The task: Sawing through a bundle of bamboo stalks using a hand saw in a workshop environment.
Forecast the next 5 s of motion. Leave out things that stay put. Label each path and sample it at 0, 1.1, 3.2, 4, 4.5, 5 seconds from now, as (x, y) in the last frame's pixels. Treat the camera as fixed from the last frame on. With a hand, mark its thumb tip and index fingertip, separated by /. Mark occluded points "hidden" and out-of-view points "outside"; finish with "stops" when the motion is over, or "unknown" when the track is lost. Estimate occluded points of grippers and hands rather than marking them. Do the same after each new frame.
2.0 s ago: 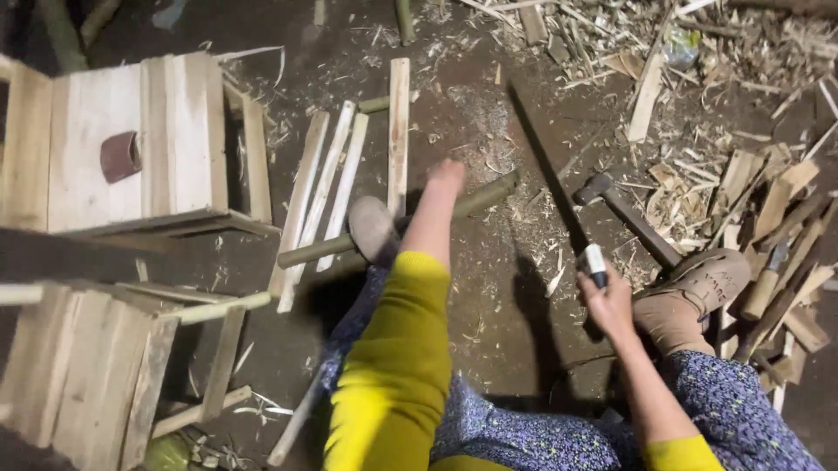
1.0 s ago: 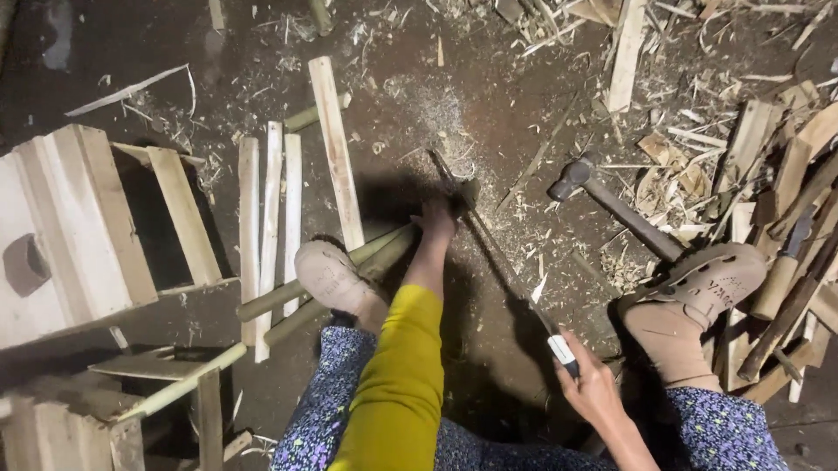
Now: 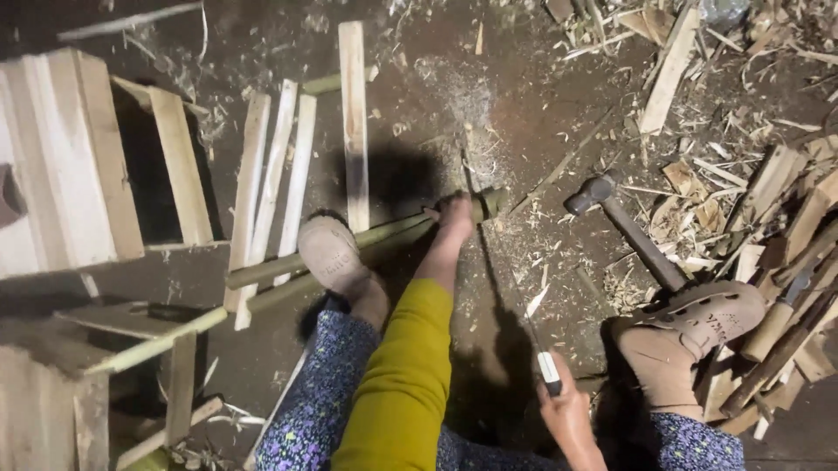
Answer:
hand saw: (513, 275) (507, 257) (514, 265) (543, 250) (546, 250) (537, 259)
green bamboo stalk: (363, 239) (368, 243) (362, 246) (345, 228) (333, 198) (333, 198)
left hand: (463, 192)/(468, 206) (464, 207)/(457, 195) (454, 223)/(454, 197) (405, 196)/(406, 183) (457, 230)/(445, 194) (433, 216)/(429, 204)
right hand: (545, 385)/(554, 348) (550, 371)/(554, 330) (551, 379)/(558, 350) (555, 382)/(563, 368) (552, 378)/(561, 362) (544, 379)/(561, 356)

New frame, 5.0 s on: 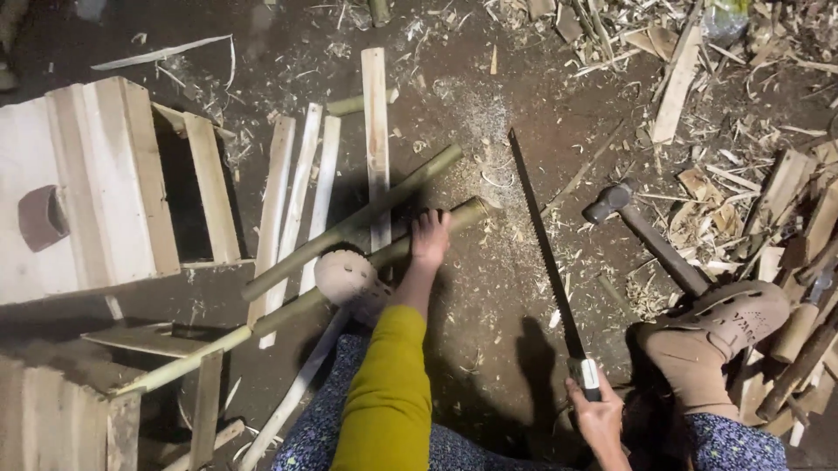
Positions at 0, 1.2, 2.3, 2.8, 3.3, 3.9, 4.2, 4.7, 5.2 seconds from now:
hand saw: (551, 266) (565, 260) (524, 276) (531, 264) (525, 260) (516, 248) (515, 247) (533, 271) (536, 288)
green bamboo stalk: (354, 221) (369, 247) (363, 246) (362, 245) (366, 242) (362, 236) (358, 230) (353, 233) (366, 233)
green bamboo stalk: (372, 263) (379, 257) (374, 258) (373, 258) (377, 255) (369, 247) (367, 242) (365, 249) (371, 249)
left hand: (443, 228)/(438, 217) (458, 206)/(451, 226) (471, 227)/(460, 202) (482, 215)/(467, 209) (474, 221)/(471, 210) (468, 218)/(457, 202) (460, 217)/(457, 212) (446, 199)/(449, 198) (462, 224)/(456, 207)
right hand: (569, 385)/(583, 361) (574, 385)/(583, 371) (575, 373)/(575, 337) (571, 367)/(578, 340) (573, 369)/(573, 338) (555, 350)/(557, 336) (560, 358)/(563, 342) (587, 382)/(591, 362) (578, 403)/(579, 385)

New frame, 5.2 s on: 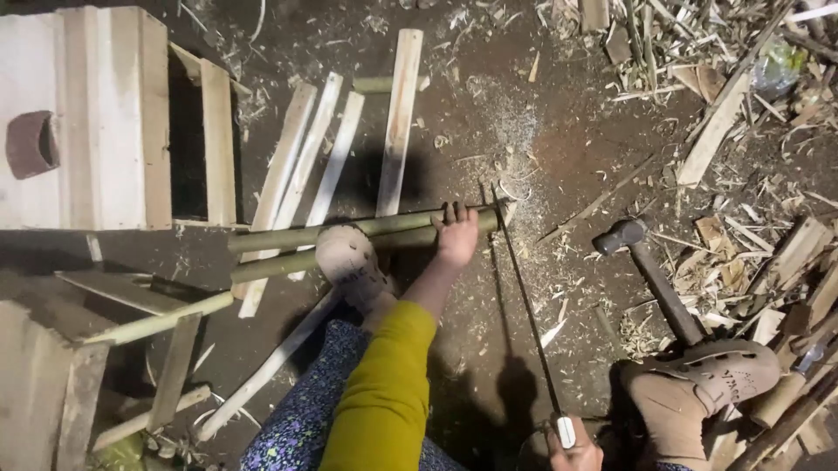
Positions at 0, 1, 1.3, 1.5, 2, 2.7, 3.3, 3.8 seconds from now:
hand saw: (529, 314) (543, 361) (541, 353) (531, 369) (553, 387) (576, 300) (582, 287) (539, 273)
green bamboo stalk: (367, 226) (395, 313) (395, 313) (375, 333) (384, 249) (395, 232) (391, 241) (385, 239)
green bamboo stalk: (369, 245) (401, 341) (401, 341) (381, 353) (387, 271) (396, 254) (401, 249) (391, 244)
left hand: (466, 235)/(463, 217) (362, 382)/(362, 331) (380, 432)/(368, 376) (411, 445)/(404, 376) (460, 311)/(458, 278) (464, 256)/(470, 240) (460, 225)/(467, 202) (485, 235)/(482, 191)
right hand: (550, 438)/(554, 421) (548, 442)/(558, 422) (538, 431)/(551, 414) (533, 441)/(548, 421) outside/(574, 458) (576, 415)/(591, 397) (584, 413)/(596, 394) (561, 382)/(574, 358)

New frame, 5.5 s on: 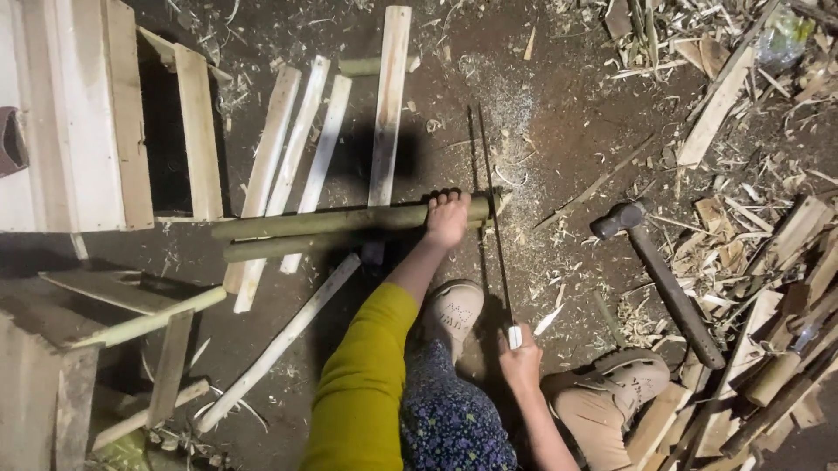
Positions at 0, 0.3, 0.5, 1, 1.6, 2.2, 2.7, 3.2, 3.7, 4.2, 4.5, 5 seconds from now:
hand saw: (498, 228) (494, 233) (496, 237) (516, 236) (502, 247) (505, 249) (513, 278) (502, 229) (501, 202) (498, 208) (505, 266) (500, 250)
green bamboo stalk: (356, 238) (350, 233) (356, 233) (366, 230) (362, 247) (365, 246) (356, 257) (357, 244) (357, 236) stops
left hand: (454, 218)/(458, 205) (452, 210)/(465, 185) (450, 212)/(450, 189) (467, 200)/(470, 195) (465, 218)/(465, 200) (453, 225)/(458, 204) (471, 219)/(460, 192) (451, 221)/(464, 197) (461, 223)/(469, 202) (459, 214)/(468, 194) (458, 227)/(469, 197) (453, 219)/(462, 198)
right hand: (504, 338)/(509, 323) (500, 348)/(511, 333) (504, 351)/(513, 339) (509, 359)/(517, 346) (510, 360)/(516, 347) (512, 359)/(520, 350) (534, 395)/(545, 372) (516, 341)/(525, 326) (504, 315)/(515, 305) (506, 323)/(511, 313) (510, 372)/(518, 362) (501, 359)/(509, 348)

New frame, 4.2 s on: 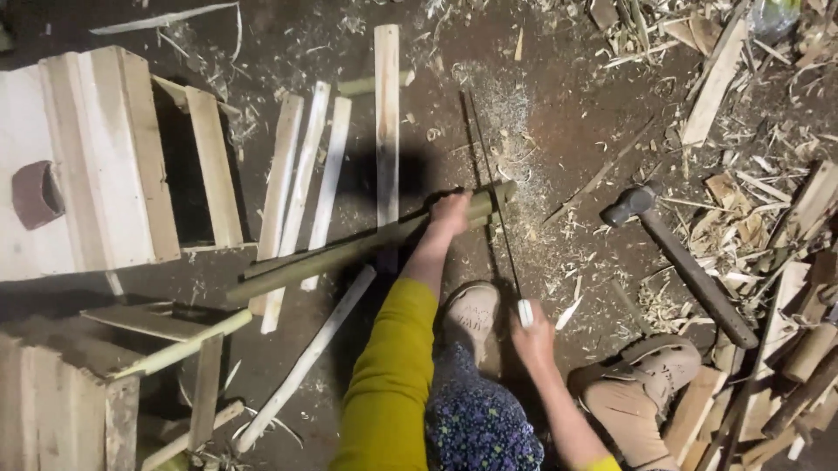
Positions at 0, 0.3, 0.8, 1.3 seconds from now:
hand saw: (499, 209) (513, 267) (506, 251) (503, 218)
right hand: (519, 323)/(523, 312) (528, 372)/(535, 361) (517, 359)/(524, 347) (512, 327)/(518, 312)

